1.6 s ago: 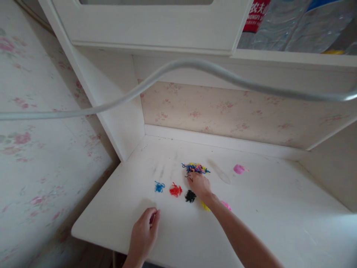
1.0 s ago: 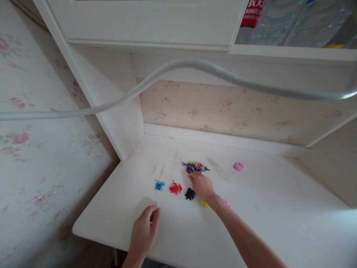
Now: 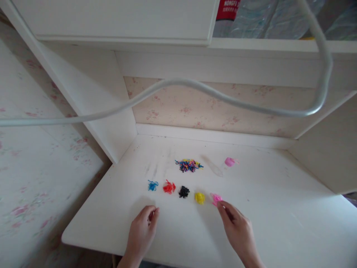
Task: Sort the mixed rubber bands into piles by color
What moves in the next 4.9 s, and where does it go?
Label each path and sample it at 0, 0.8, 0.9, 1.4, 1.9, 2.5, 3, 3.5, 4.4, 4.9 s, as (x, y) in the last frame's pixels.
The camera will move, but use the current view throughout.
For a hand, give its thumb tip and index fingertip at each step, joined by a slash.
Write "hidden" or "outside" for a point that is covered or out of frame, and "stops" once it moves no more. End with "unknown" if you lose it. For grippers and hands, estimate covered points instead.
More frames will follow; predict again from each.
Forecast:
black rubber band: hidden hidden hidden (179, 165) (186, 177) (185, 191) hidden hidden hidden hidden
black rubber band: hidden hidden hidden hidden hidden hidden hidden hidden (181, 171) (185, 189)
left hand: (158, 211)/(157, 213) (185, 170)/(182, 171) (185, 170)/(182, 170) (180, 166)/(179, 166) (184, 179)/(183, 180) (184, 193)/(184, 195) (168, 209)/(169, 207) (159, 210)/(161, 208) stops
right hand: (220, 206)/(217, 205) (232, 230)/(228, 225) (231, 230)/(228, 225) (230, 230)/(226, 225) (230, 231)/(226, 226) (229, 231)/(225, 226) (227, 221)/(223, 220) (186, 176)/(183, 173) (185, 172)/(184, 174) (189, 189)/(189, 195)

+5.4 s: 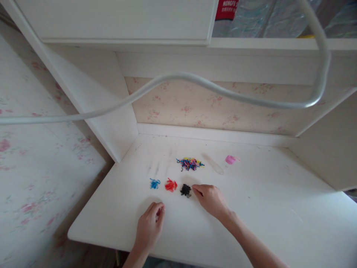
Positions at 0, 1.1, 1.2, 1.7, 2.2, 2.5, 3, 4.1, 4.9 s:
black rubber band: hidden (182, 169) (182, 169) (181, 167) (186, 188) (187, 189) hidden hidden hidden
left hand: (164, 209)/(166, 209) (182, 170)/(181, 173) (181, 170)/(180, 172) (181, 169)/(181, 172) (185, 190)/(185, 192) (186, 190)/(185, 192) (182, 191)/(183, 192) (156, 205)/(159, 204) (157, 205)/(159, 205)
right hand: (196, 188)/(194, 195) (219, 226)/(214, 222) (220, 226)/(214, 223) (219, 227)/(213, 223) (219, 227)/(213, 222) (219, 227)/(213, 222) (218, 227)/(213, 223) (187, 171)/(188, 172) (192, 166)/(192, 169)

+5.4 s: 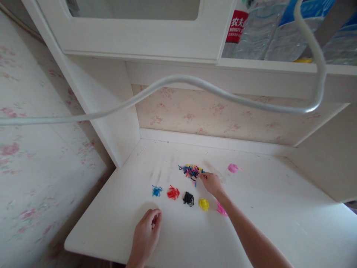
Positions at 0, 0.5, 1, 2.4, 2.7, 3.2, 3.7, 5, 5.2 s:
pink rubber band: hidden hidden hidden hidden hidden (193, 171) (193, 172) (228, 205) hidden
left hand: (160, 215)/(163, 215) (161, 216)/(163, 216) (161, 216)/(163, 216) (197, 183)/(196, 186) (196, 182)/(196, 184) (194, 175)/(192, 175) (194, 171)/(192, 175) (229, 205)/(227, 210) (217, 197)/(216, 201)
right hand: (200, 173)/(201, 178) (204, 175)/(203, 178) (216, 181)/(213, 182) (243, 219)/(236, 219) stops

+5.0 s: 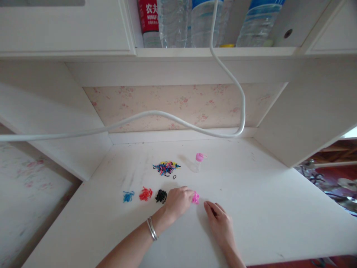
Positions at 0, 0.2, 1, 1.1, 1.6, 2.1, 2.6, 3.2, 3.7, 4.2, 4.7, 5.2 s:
black rubber band: (175, 176) (175, 176) (174, 178) (173, 178) (164, 186) hidden hidden hidden hidden hidden hidden hidden
black rubber band: (167, 175) (167, 175) (167, 175) (167, 175) (167, 175) (167, 175) (167, 175) (167, 175) (168, 175) (163, 173) (161, 194) hidden
left hand: (193, 194)/(194, 199) (180, 189)/(182, 193) (126, 222)/(130, 217) (126, 222)/(131, 218) (127, 222)/(131, 218) (127, 223)/(132, 222) (127, 224)/(132, 222) (159, 190)/(161, 192) (167, 175)/(168, 177) (162, 172)/(164, 175) (159, 196)/(160, 200) (132, 204)/(136, 202)
right hand: (207, 204)/(203, 206) (207, 203)/(203, 206) (173, 179)/(173, 183) (173, 179)/(173, 183) (163, 186)/(161, 190) (161, 205)/(160, 208) (163, 208)/(162, 211) (198, 221)/(198, 219) (198, 218)/(196, 217) (198, 218)/(196, 217) (197, 219)/(195, 217) (195, 214)/(194, 214)

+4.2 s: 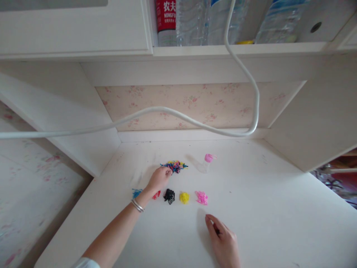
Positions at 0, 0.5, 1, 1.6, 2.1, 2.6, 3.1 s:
black rubber band: (171, 173) (169, 193) hidden hidden hidden hidden hidden
blue rubber band: hidden hidden hidden (185, 166) (185, 168) (185, 169) (158, 176)
left hand: (171, 171)/(172, 174) (168, 196)/(169, 199) (143, 202)/(146, 200) (124, 226)/(126, 222) (124, 226)/(127, 222) (125, 226)/(127, 223) (126, 226)/(129, 223)
right hand: (208, 220)/(205, 218) (207, 220)/(204, 219) (205, 215)/(204, 215) (187, 166)/(187, 165) (185, 168)/(188, 167) (186, 166)/(186, 167) (161, 177)/(161, 179)

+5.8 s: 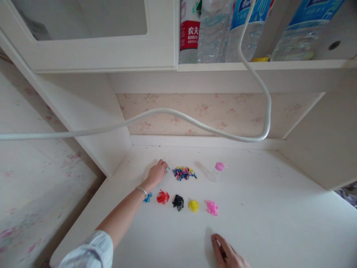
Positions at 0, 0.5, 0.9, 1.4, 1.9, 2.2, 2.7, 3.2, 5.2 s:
blue rubber band: (167, 169) (147, 191) hidden hidden hidden hidden hidden hidden hidden
blue rubber band: hidden hidden hidden hidden hidden hidden (182, 181) (162, 190) hidden
left hand: (167, 166)/(166, 168) (146, 188)/(147, 189) (142, 200)/(143, 197) (134, 225)/(135, 222) (134, 224)/(136, 221) (134, 224)/(136, 222) (134, 225)/(136, 222) (134, 225)/(137, 222) (169, 176)/(170, 179)

